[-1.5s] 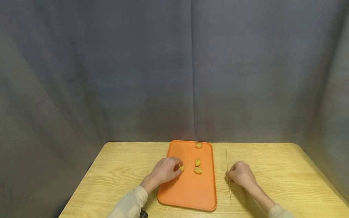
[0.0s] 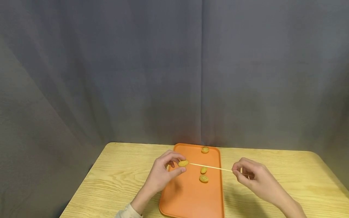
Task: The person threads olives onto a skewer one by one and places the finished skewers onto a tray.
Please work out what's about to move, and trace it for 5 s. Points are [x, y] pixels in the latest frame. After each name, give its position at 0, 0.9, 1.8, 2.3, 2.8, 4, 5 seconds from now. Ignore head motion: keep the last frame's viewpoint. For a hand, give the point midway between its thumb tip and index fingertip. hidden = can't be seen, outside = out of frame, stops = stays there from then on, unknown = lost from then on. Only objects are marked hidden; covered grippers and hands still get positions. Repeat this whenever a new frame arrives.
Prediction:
thin wooden skewer: [219, 169] [218, 171] [218, 175] [217, 177] [215, 179] [218, 171] [217, 170]
yellow-green olive: [183, 163] [185, 165] [186, 170] [185, 172] [185, 172] [185, 164] [183, 158]
left hand: [186, 160] [186, 163] [188, 168] [187, 170] [187, 169] [187, 162] [184, 156]
right hand: [231, 169] [232, 172] [229, 177] [226, 178] [224, 179] [230, 174] [231, 174]

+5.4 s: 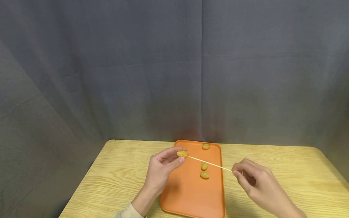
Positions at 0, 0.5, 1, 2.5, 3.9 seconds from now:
thin wooden skewer: [218, 166] [217, 166] [218, 169] [208, 173] [202, 171]
yellow-green olive: [182, 154] [182, 155] [184, 158] [174, 151] [167, 149]
left hand: [184, 151] [183, 152] [185, 155] [179, 147] [175, 147]
right hand: [231, 171] [230, 171] [231, 173] [212, 177] [223, 184]

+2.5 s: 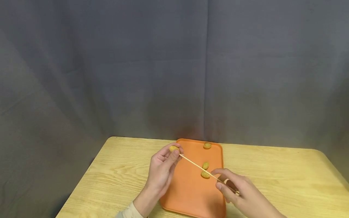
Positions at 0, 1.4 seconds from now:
right hand: [212, 177] [223, 184]

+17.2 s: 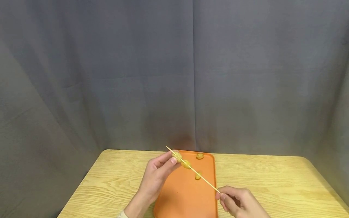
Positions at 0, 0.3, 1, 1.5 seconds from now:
thin wooden skewer: [194, 171] [193, 170] [193, 165] [199, 157]
yellow-green olive: [186, 164] [189, 168] [205, 181] [213, 205]
yellow-green olive: [177, 156] [181, 160] [198, 172] [203, 164]
left hand: [179, 154] [183, 158] [198, 168] [203, 174]
right hand: [216, 193] [214, 193] [212, 189] [214, 184]

